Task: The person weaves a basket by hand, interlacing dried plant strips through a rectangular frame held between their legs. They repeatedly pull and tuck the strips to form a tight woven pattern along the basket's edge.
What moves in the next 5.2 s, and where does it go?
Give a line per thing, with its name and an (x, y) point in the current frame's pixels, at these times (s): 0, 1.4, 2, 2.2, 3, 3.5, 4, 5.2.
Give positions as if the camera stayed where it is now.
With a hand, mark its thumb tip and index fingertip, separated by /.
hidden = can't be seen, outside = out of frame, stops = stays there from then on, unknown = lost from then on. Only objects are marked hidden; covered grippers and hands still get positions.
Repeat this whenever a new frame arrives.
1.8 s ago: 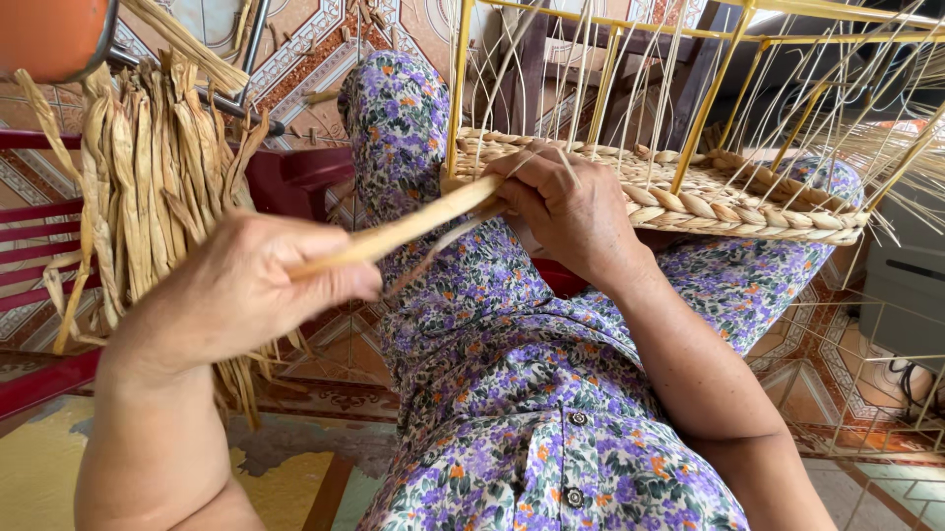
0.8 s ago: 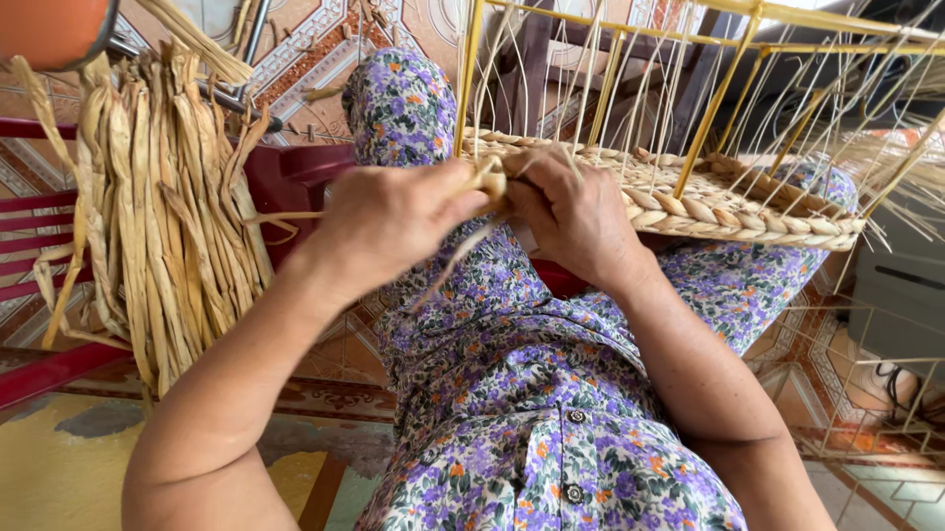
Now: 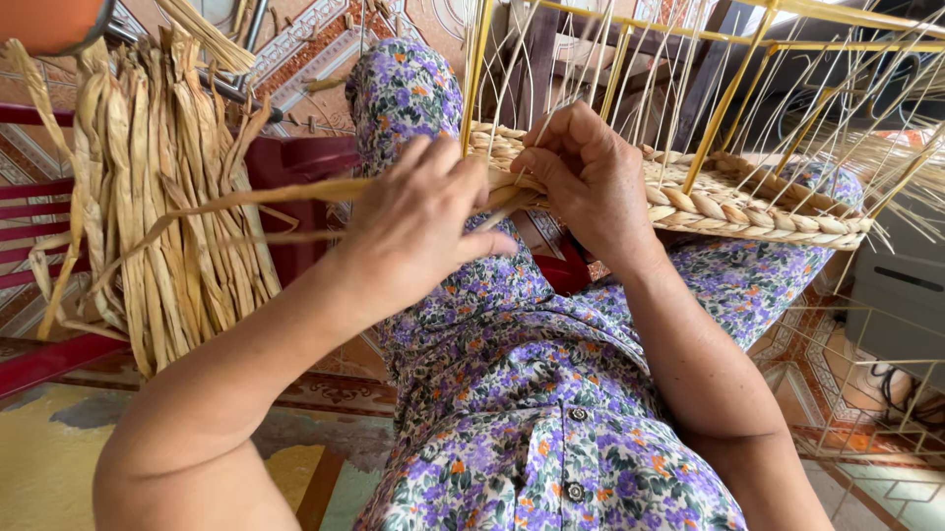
long dried plant strip: (303, 192) (299, 265) (422, 222) (316, 264) (403, 172) (379, 32) outside (312, 95)
short dried plant strip: (303, 236) (477, 71) (429, 172) (307, 147) (357, 135) (345, 86) (297, 227) (384, 221)
left hand: (506, 251)/(467, 195) (513, 185)/(519, 185) (410, 195)/(429, 157) (468, 250)/(476, 169) (462, 205)/(464, 165) (490, 223)/(442, 191) (467, 199)/(445, 167) (335, 79)/(350, 86)
right hand: (524, 151)/(540, 149) (506, 152)/(505, 142) (492, 154)/(504, 146) (489, 152)/(505, 140) (536, 133)/(546, 136) (472, 158)/(484, 140) (493, 142)/(516, 106) (596, 150)/(579, 132)

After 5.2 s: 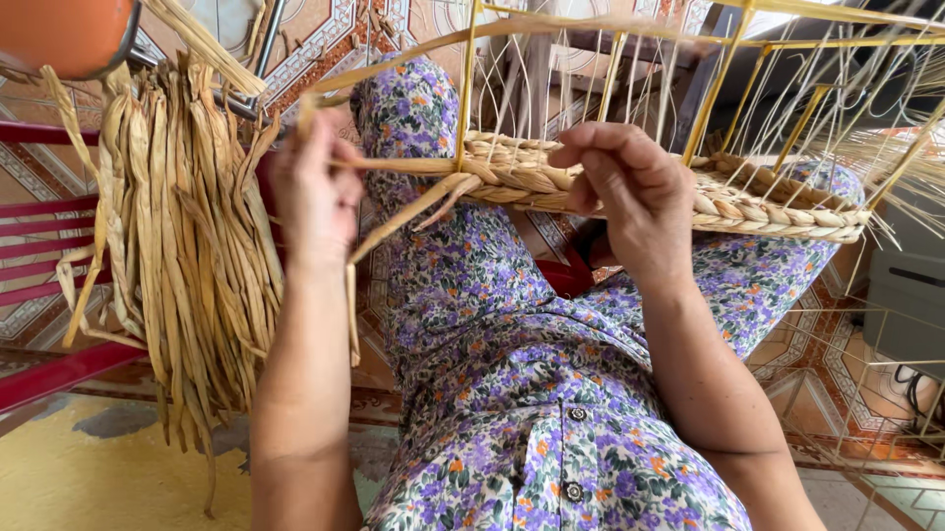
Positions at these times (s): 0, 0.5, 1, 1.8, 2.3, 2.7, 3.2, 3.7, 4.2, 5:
woven basket with yellow wire frame: (664, 155) (664, 155) (669, 149) (663, 155) (688, 153) (664, 183) (636, 195) (611, 178) (614, 179) (619, 178)
long dried plant strip: (317, 111) (274, 129) (270, 134) (252, 153) (361, 162) (492, 349) (584, 368) (583, 352) (587, 343) (605, 358)
short dried plant strip: (376, 236) (376, 236) (376, 236) (429, 172) (456, 161) (606, 351) (675, 349) (771, 397) (866, 472) outside
left hand: (338, 95)/(353, 101) (229, 63)/(257, 73) (267, 108)/(330, 158) (452, 175)/(458, 164) (417, 124)/(427, 108) (373, 91)/(404, 15) (496, 216)/(474, 129) (648, 343)/(685, 278) (740, 317)/(775, 294) (769, 308)/(755, 285)
right hand: (590, 154)/(573, 138) (561, 168)/(547, 154) (522, 164)/(512, 146) (485, 155)/(474, 122) (461, 165)/(471, 134) (780, 340)/(810, 285) (765, 295)/(817, 258) (737, 302)/(760, 260) (728, 303)/(753, 279) (752, 286)/(769, 274)

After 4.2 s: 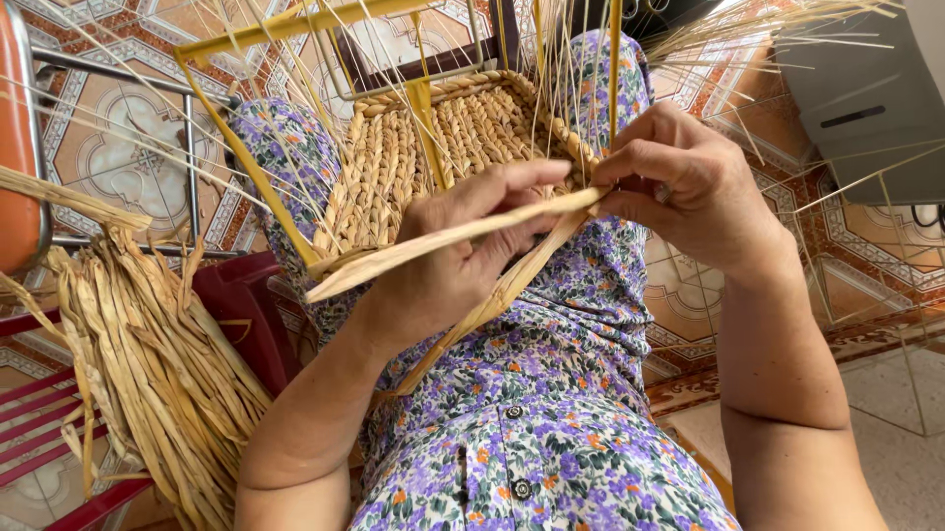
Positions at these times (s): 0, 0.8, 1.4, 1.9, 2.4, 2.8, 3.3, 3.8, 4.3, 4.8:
long dried plant strip: (495, 302) (528, 306) (533, 311) (582, 225) (383, 267) (414, 204) (437, 228) (338, 288) (486, 248) (517, 223)
short dried plant strip: (450, 236) (610, 82) (420, 233) (434, 242) hidden hidden hidden hidden (504, 261) (493, 212)
left hand: (552, 207)/(569, 175) (609, 193)/(593, 181) (569, 233)/(552, 196) (547, 238)/(547, 208) (545, 200)/(535, 188) (545, 217)/(532, 204) (553, 193)/(539, 192) (514, 272)/(510, 156) (480, 263)/(470, 238) (489, 243)/(494, 219)
right hand: (596, 210)/(597, 178) (610, 185)/(615, 168) (590, 199)/(581, 185) (591, 176)/(604, 170) (562, 216)/(557, 184) (572, 189)/(581, 175) (583, 187)/(590, 172) (552, 198)/(547, 179) (560, 186)/(567, 181) (607, 181)/(605, 168)

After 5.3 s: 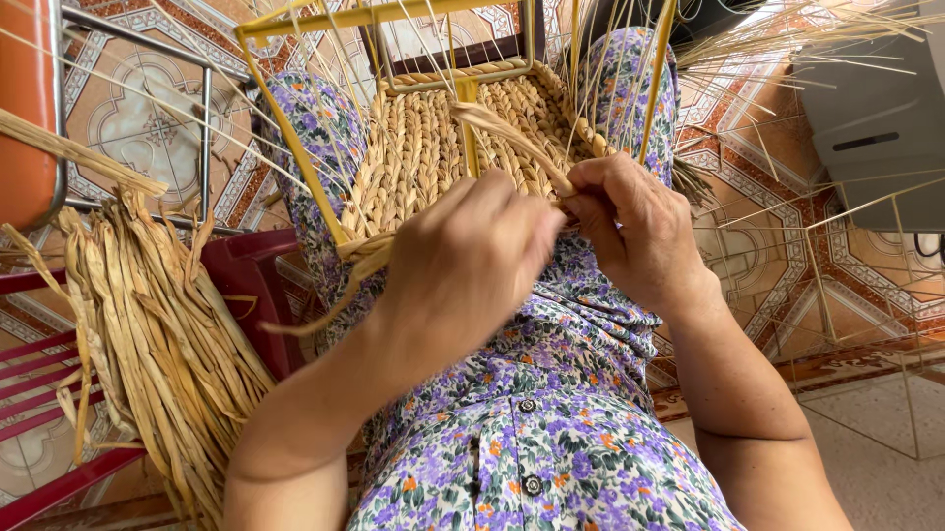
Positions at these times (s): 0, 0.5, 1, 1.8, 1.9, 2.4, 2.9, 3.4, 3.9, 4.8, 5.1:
woven basket with yellow wire frame: (472, 145) (471, 143) (476, 143) (490, 133) (511, 123) (563, 98) (561, 107) (474, 143) stops
long dried plant strip: (369, 265) (438, 265) (497, 265) (554, 241) (546, 239) (555, 224) (555, 224) (555, 224) (555, 224) (385, 282) (391, 285)
short dried plant strip: (509, 136) (472, 183) (481, 234) hidden hidden hidden hidden hidden hidden hidden hidden
thin dried plant strip: hidden hidden hidden hidden hidden (161, 333) (63, 295) (340, 264) (419, 247) (424, 258) (423, 264)
left hand: (570, 210)/(544, 208) (576, 258)/(578, 243) (465, 258)/(459, 229) (413, 348)/(424, 321) (377, 344)/(385, 311) (191, 304)/(182, 311) (54, 274)/(77, 266) (496, 311)/(490, 273) (549, 243)/(544, 212) (558, 216)/(552, 192) (525, 248)/(545, 196)
right hand: (573, 195)/(579, 182) (562, 195)/(572, 189) (563, 189)/(573, 182) (689, 132)/(684, 121) (710, 126)/(700, 112) (743, 137)/(734, 131) (766, 153)/(775, 141) (558, 275)/(571, 257) (597, 200)/(606, 157) (599, 192)/(598, 190) (585, 171)/(588, 175)

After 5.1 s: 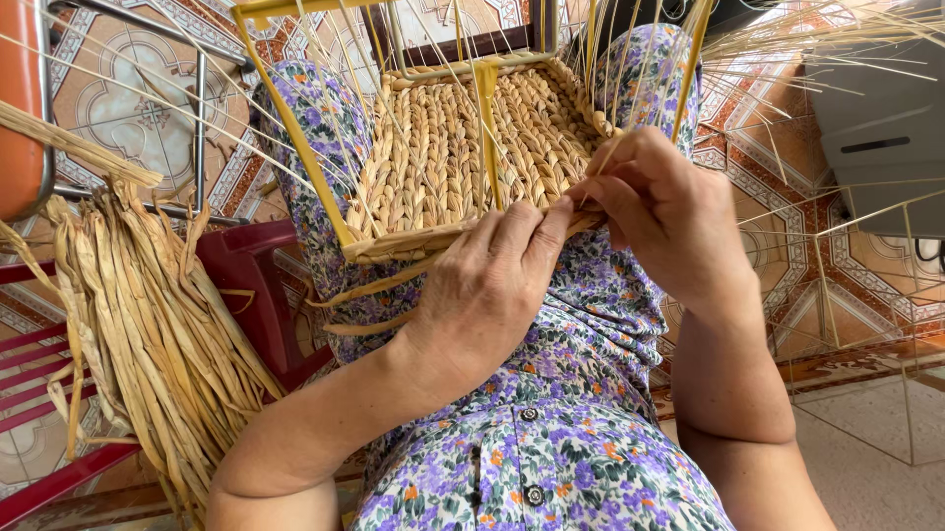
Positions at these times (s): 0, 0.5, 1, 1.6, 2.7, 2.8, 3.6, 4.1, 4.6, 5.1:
woven basket with yellow wire frame: (484, 140) (492, 136) (492, 139) (489, 141) (491, 135) (492, 135) (494, 140) (495, 139) (503, 138) (506, 132)
long dried plant strip: (391, 280) (395, 182) (386, 135) (332, 240) (367, 242) (367, 262) (493, 254) (493, 254) (491, 251) (394, 255)
thin dried plant strip: (428, 265) (514, 232) (391, 293) (484, 270) (401, 137) (397, 130) (407, 272) (317, 263) (359, 260) (432, 230)
left hand: (533, 251)/(557, 199) (517, 259)/(486, 229) (549, 187)/(558, 194) (476, 219)/(467, 200) (510, 216)/(503, 202) (502, 208)/(498, 191) (479, 227)/(471, 190) (247, 246)/(245, 229) (484, 353)/(453, 271) (389, 289)/(385, 251)
right hand: (598, 173)/(601, 178) (548, 211)/(559, 194) (577, 183)/(577, 177) (551, 185)/(565, 185) (546, 188)/(568, 167) (546, 179)/(569, 160) (577, 183)/(560, 165) (677, 175)/(670, 170) (552, 207)/(542, 156) (500, 239)/(492, 196)

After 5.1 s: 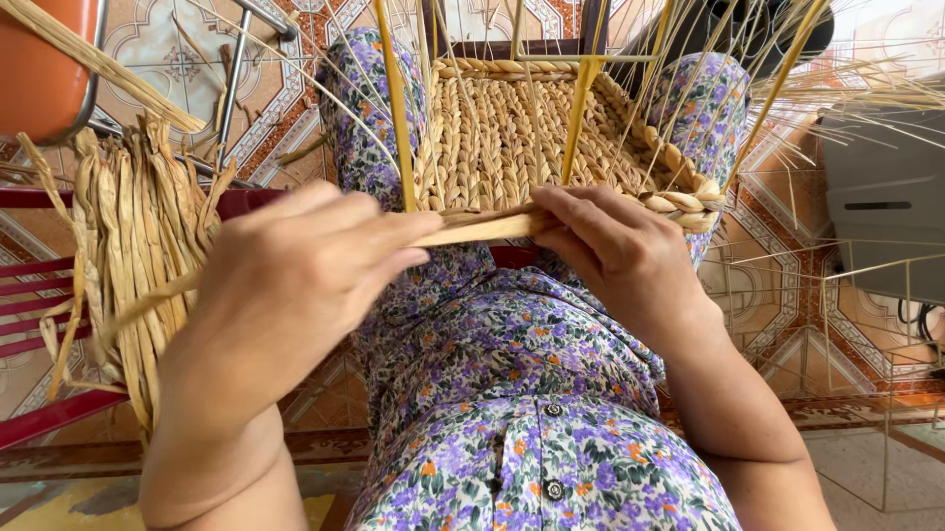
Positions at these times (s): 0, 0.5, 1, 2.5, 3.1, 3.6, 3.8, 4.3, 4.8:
long dried plant strip: (428, 236) (329, 101) (361, 254) (384, 251) (506, 237) (469, 258) stops
thin dried plant strip: (465, 218) (380, 243) (494, 251) hidden (367, 260) (433, 218) stops
bent dried plant strip: hidden hidden hidden hidden hidden hidden (177, 278) (124, 299) (445, 273)
left hand: (430, 264)/(432, 226) (549, 171)/(552, 171) (512, 221)/(483, 183) (506, 212)/(532, 164) (505, 227)/(489, 209) (177, 192)/(164, 195) (197, 234)/(183, 245) (30, 216)/(65, 215) (463, 375)/(468, 360)
right hand: (537, 235)/(539, 191) (582, 197)/(588, 185) (550, 215)/(540, 196) (550, 189)/(553, 188) (547, 185)/(552, 182) (732, 180)/(717, 178) (746, 195)/(730, 196) (684, 198)/(673, 197) (471, 326)/(468, 331)

